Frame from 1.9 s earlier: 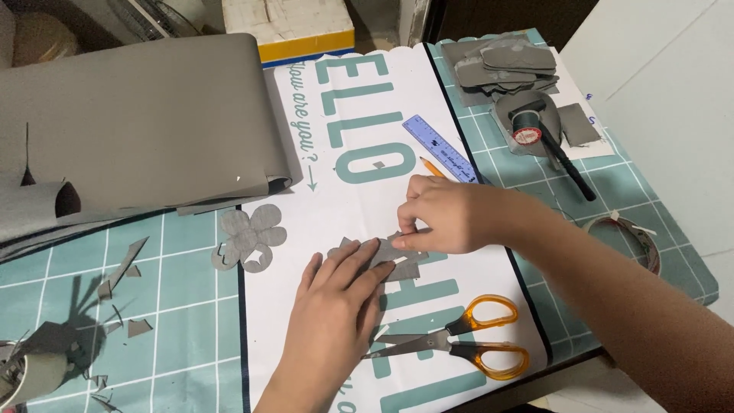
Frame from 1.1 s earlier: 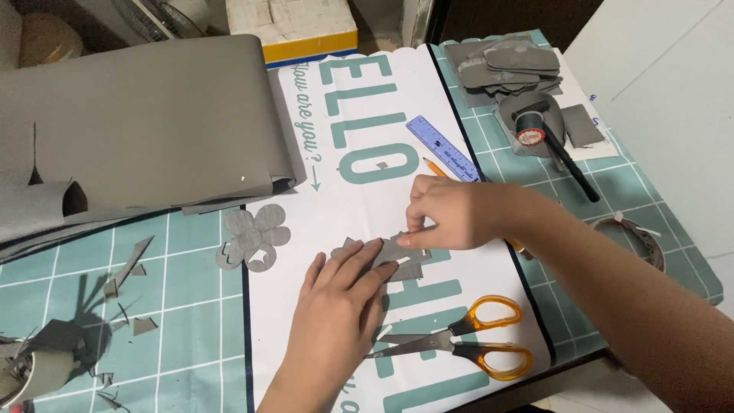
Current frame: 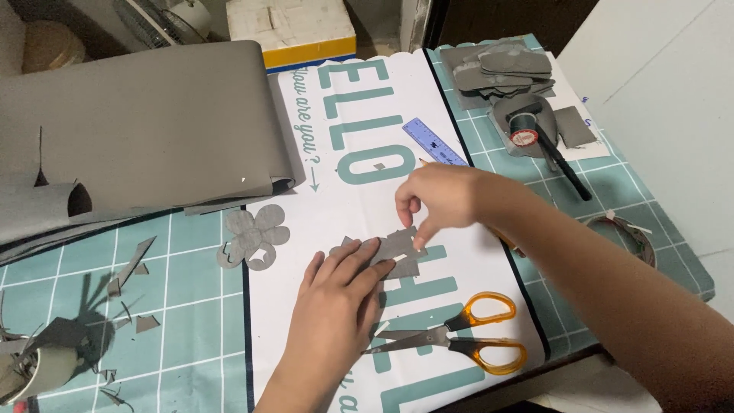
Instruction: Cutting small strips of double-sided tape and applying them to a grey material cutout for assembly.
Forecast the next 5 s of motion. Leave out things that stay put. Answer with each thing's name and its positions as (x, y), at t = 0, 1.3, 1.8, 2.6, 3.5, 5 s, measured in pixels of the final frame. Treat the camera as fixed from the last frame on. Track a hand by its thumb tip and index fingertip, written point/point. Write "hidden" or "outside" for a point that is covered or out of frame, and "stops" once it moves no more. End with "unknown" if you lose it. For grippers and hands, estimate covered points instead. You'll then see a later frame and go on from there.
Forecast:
short white tape strip: hidden hidden (371, 326) (403, 324) (384, 320) (351, 274)
left hand: (377, 288)/(392, 265) (378, 339)/(380, 319) (372, 341)/(368, 320) (402, 340)/(405, 344) (377, 336)/(380, 337) (352, 326)/(350, 289)
right hand: (416, 247)/(412, 228) (391, 335)/(393, 323) (393, 320)/(391, 325) (418, 327)/(416, 326) (412, 325)/(411, 315) (345, 262)/(355, 267)

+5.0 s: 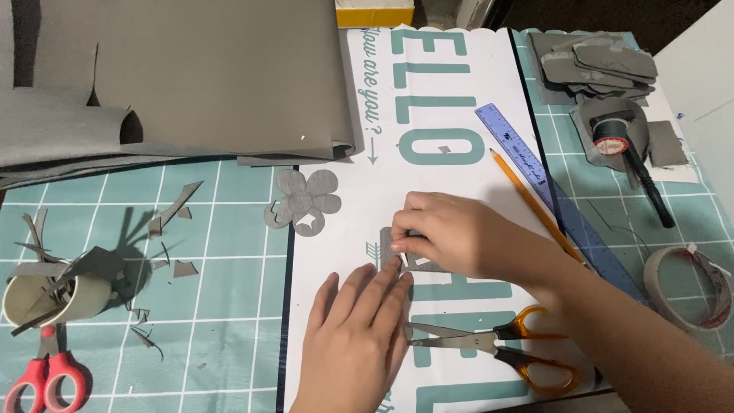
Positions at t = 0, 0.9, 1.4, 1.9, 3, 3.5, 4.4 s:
grey notched rectangular cutout: (401, 250) (401, 250) (437, 245) (444, 235) (470, 269) (460, 270) (454, 272)
short white tape strip: (404, 259) (402, 256) (443, 275) (490, 296) hidden hidden (499, 330)
long white tape backing strip: (436, 255) (436, 255) (442, 254) (439, 246) (488, 308) (477, 310) (437, 272)
short white tape backing strip: hidden hidden (477, 233) (413, 197) (461, 247) (445, 250) (421, 224)
left hand: (402, 315)/(407, 276) (401, 317)/(407, 265) (398, 280)/(413, 269) (463, 325)/(437, 276) (526, 366)/(528, 362) (522, 367)/(525, 361) (478, 343)/(473, 341)
right hand: (399, 246)/(407, 253) (402, 221)/(405, 223) (478, 252)/(470, 222) (500, 286)/(507, 269) (541, 350)/(541, 344) (541, 347)/(537, 339) (563, 367)/(550, 346)

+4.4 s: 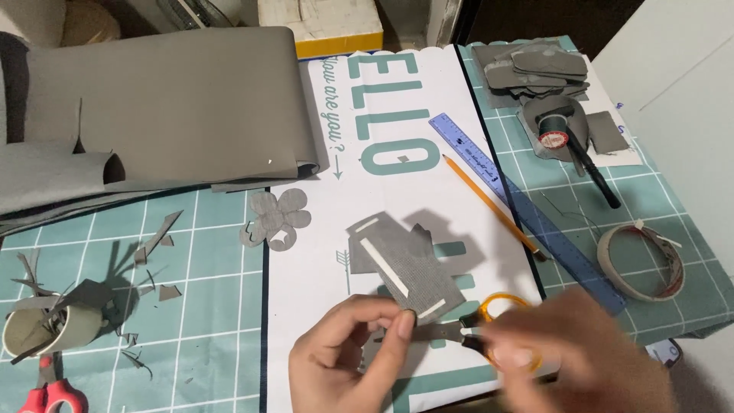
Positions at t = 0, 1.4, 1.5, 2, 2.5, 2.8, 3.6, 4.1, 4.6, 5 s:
grey notched rectangular cutout: (407, 266) (465, 284) (465, 284) (460, 284) (444, 288) (451, 277) (436, 293) (442, 295) (441, 285) (456, 288)
short white tape strip: (431, 309) hidden hidden hidden (425, 323) hidden hidden hidden hidden hidden
long white tape backing strip: (384, 266) hidden hidden hidden (423, 271) (431, 266) (416, 283) (421, 285) (429, 283) (448, 299)
short white tape backing strip: (367, 225) hidden hidden hidden (440, 239) (433, 242) (418, 246) (429, 244) (433, 227) (454, 246)
left hand: (413, 321)/(409, 321) (440, 324)/(435, 323) (439, 325)/(436, 322) (433, 320)/(431, 321) (420, 323)/(420, 319) (213, 295)/(211, 293) (12, 316)/(7, 324) outside (424, 341)/(430, 333) (439, 351)/(448, 345)
right hand: (493, 336)/(485, 320) (452, 331)/(451, 327) (451, 331)/(450, 327) (451, 333)/(454, 329) (458, 330)/(450, 330) (475, 323)/(465, 299) (466, 337)/(454, 319) (465, 345)/(448, 336) (479, 341)/(464, 312) (454, 347)/(481, 289)

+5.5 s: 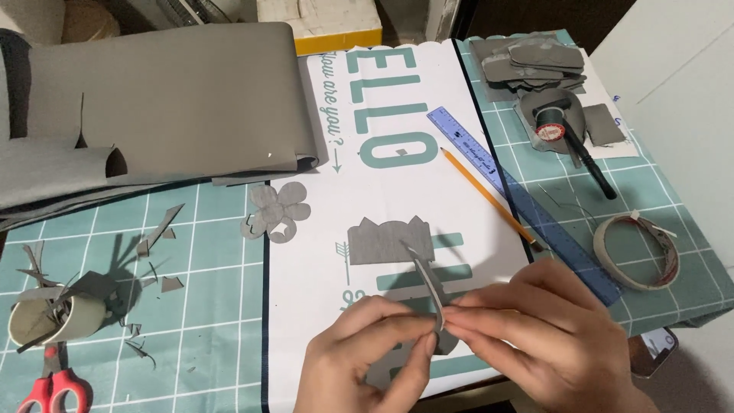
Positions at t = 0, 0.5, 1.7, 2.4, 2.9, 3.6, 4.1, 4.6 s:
grey notched rectangular cutout: (428, 282) (411, 289) (406, 296) (431, 296) (406, 283) (390, 288) (390, 288) (395, 282)
long white tape backing strip: hidden hidden hidden (442, 305) (494, 218) outside (38, 315) hidden
left hand: (431, 337)/(440, 326) (425, 336)/(433, 330) (423, 337)/(430, 332) (423, 337)/(431, 328) (383, 314)/(389, 299) outside (16, 321)/(13, 320) (65, 277)/(66, 265)
right hand: (457, 319)/(451, 307) (447, 324)/(443, 312) (438, 329)/(442, 318) (454, 301)/(458, 299) (525, 222)/(526, 213) (422, 321)/(420, 311) (447, 258)/(446, 257) (416, 267)/(428, 252)

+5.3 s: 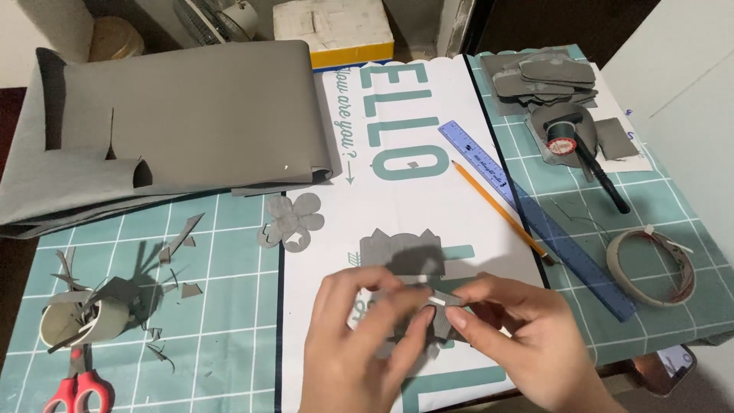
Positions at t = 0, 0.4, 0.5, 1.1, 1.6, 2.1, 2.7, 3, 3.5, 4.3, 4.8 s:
grey notched rectangular cutout: (443, 312) (443, 309) (444, 309) (447, 327) (438, 344) (442, 328) (447, 309) (473, 239) (450, 233) (415, 269) (406, 250)
grey cutout with cat ears: (401, 254) (401, 254) (401, 254) (401, 254) (401, 254) (401, 254) (401, 254) (401, 254) (397, 251) (406, 238) (406, 238)
short white tape backing strip: (437, 302) hidden hidden hidden (426, 316) hidden hidden hidden hidden hidden hidden
left hand: (426, 310)/(424, 291) (436, 302)/(432, 303) (437, 304)/(433, 305) (428, 306)/(427, 324) (420, 324)/(418, 319) (0, 320)/(11, 318) (7, 308)/(17, 311) (339, 274)/(341, 258) (445, 289)/(452, 282) (385, 265)/(372, 262) (369, 245)/(366, 240)
right hand: (455, 316)/(454, 318) (459, 315)/(454, 310) (459, 318)/(455, 310) (453, 327)/(457, 327) (461, 326)/(459, 335) (481, 315)/(478, 306) (478, 284)/(476, 285) (476, 215)/(474, 214) (471, 224)/(473, 222) (457, 257)/(454, 251) (436, 243)/(443, 242)

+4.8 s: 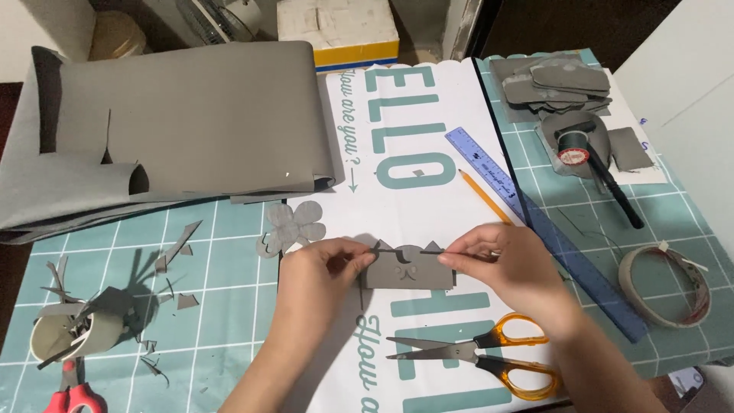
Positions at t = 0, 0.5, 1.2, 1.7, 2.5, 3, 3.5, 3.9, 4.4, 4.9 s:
grey cutout with cat ears: (408, 252) (408, 252) (408, 252) (408, 252) (408, 252) (420, 248) (422, 253) (417, 233) stops
left hand: (369, 260)/(366, 254) (371, 261)/(365, 247) (370, 262)/(365, 249) (371, 262)/(365, 251) (381, 267)/(378, 252) (421, 287)/(403, 237) (415, 294)/(396, 257) (388, 241)/(391, 235) (388, 255)/(387, 234) (406, 276)/(409, 230)
right hand: (440, 261)/(446, 259) (439, 263)/(448, 264) (436, 265)/(445, 265) (438, 266)/(447, 264) (440, 264)/(448, 263) (434, 280)/(443, 242) (426, 292)/(435, 242) (441, 259)/(454, 266) (462, 250)/(455, 266) (464, 246)/(466, 270)

